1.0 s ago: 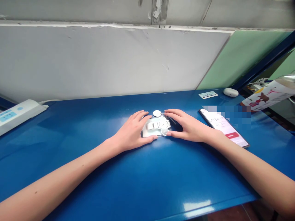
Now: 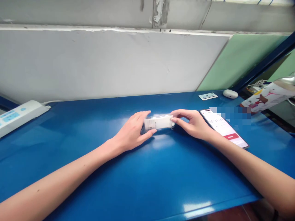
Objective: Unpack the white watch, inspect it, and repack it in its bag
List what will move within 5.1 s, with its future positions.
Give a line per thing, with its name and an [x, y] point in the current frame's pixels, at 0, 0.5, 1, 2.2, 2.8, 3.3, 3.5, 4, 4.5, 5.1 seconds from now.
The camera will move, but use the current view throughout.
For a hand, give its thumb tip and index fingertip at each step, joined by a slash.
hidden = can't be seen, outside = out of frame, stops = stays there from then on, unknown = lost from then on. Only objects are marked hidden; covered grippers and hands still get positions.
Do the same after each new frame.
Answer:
left hand: [154, 131]/[152, 113] [155, 137]/[154, 118] [156, 139]/[153, 120] [155, 138]/[156, 122] [151, 137]/[152, 123] [155, 137]/[152, 122] stops
right hand: [172, 119]/[168, 118] [171, 121]/[166, 115] [170, 132]/[163, 116] [172, 124]/[163, 115] [173, 123]/[166, 123] [169, 130]/[163, 123] [168, 134]/[163, 126] [168, 128]/[163, 124] [170, 132]/[164, 121] [170, 131]/[164, 121]

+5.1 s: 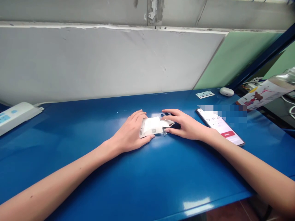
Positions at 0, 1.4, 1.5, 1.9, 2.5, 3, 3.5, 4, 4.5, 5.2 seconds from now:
white wristwatch: [168, 123] [166, 116] [167, 118] [165, 98] [151, 107] [154, 110] [154, 107] [152, 110] [152, 109] [153, 107]
clear plastic bag with white card: [153, 126] [153, 126] [153, 127] [144, 124] stops
left hand: [153, 136]/[150, 121] [149, 124]/[147, 107] [153, 129]/[154, 114] [153, 119]/[160, 122] [163, 123]/[167, 131] [162, 125]/[170, 131] [161, 124]/[166, 129] [161, 126]/[170, 134] [160, 126]/[167, 135] [159, 127]/[168, 133]
right hand: [167, 130]/[162, 121] [171, 122]/[164, 111] [170, 125]/[162, 114] [153, 101]/[157, 108] [147, 87]/[135, 104] [152, 87]/[137, 103] [151, 97]/[136, 104] [150, 95]/[136, 108] [154, 99]/[137, 104] [147, 102]/[137, 105]

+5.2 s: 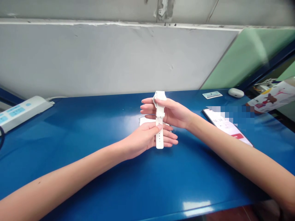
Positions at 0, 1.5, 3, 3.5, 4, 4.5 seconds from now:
white wristwatch: [160, 104] [157, 108] [157, 98] [163, 120] [176, 117] [172, 120]
clear plastic bag with white card: [151, 121] [151, 121] [151, 121] [151, 121] [160, 125] [160, 124]
left hand: [165, 124]/[174, 131] [169, 121]/[171, 123] [157, 109]/[160, 112] [157, 125]/[162, 119] [159, 134]/[159, 115] [160, 132]/[160, 117]
right hand: [154, 99]/[144, 102] [151, 101]/[151, 103] [162, 86]/[152, 89] [167, 123]/[164, 118] [184, 115]/[179, 115] [173, 120]/[171, 118]

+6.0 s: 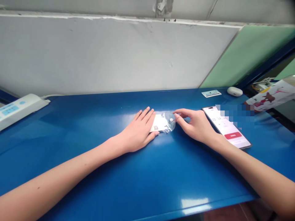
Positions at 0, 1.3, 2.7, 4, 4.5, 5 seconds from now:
white wristwatch: hidden hidden [173, 117] [164, 124] stops
clear plastic bag with white card: [160, 122] [157, 123] [169, 118] [164, 126] stops
left hand: [159, 132]/[157, 114] [158, 132]/[157, 116] [155, 129]/[161, 120] [160, 141]/[159, 113] [158, 137]/[158, 112] [158, 138]/[156, 112]
right hand: [175, 116]/[172, 115] [166, 135]/[158, 122] [184, 108]/[182, 109] [167, 139]/[163, 112] [167, 138]/[163, 109] [168, 138]/[165, 107]

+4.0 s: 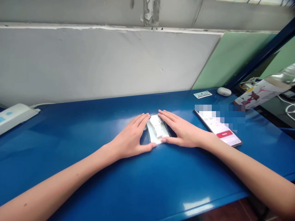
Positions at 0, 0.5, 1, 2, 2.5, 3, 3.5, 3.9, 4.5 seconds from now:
white wristwatch: [158, 128] [157, 126] [156, 127] [156, 127] [154, 120] [159, 127] [161, 128] [161, 126] [160, 120]
clear plastic bag with white card: [158, 130] [157, 129] [157, 129] [157, 129] [152, 123] [154, 127] [155, 128] [155, 127] [157, 122]
left hand: [155, 146]/[153, 117] [153, 141]/[151, 116] [153, 142]/[150, 116] [153, 143]/[149, 117] [147, 130]/[144, 115] [148, 136]/[149, 119] [153, 139]/[149, 119] [153, 139]/[148, 119] [149, 131]/[151, 117]
right hand: [162, 143]/[157, 116] [162, 142]/[157, 113] [162, 142]/[159, 111] [162, 142]/[158, 114] [165, 125]/[162, 113] [164, 136]/[159, 118] [166, 136]/[161, 115] [167, 136]/[162, 115] [169, 123]/[161, 118]

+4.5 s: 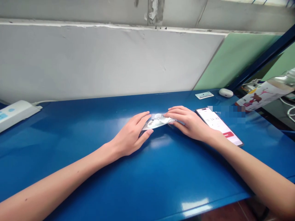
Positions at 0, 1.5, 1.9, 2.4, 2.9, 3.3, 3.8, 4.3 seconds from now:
clear plastic bag with white card: [158, 122] [158, 129] stops
left hand: [151, 130]/[153, 116] [153, 136]/[152, 121] [153, 136]/[152, 121] [155, 139]/[152, 121] stops
right hand: [170, 122]/[162, 118] [166, 136]/[163, 118] [166, 136]/[162, 118] [165, 135]/[162, 118] [165, 136]/[162, 118] [164, 135]/[161, 118] stops

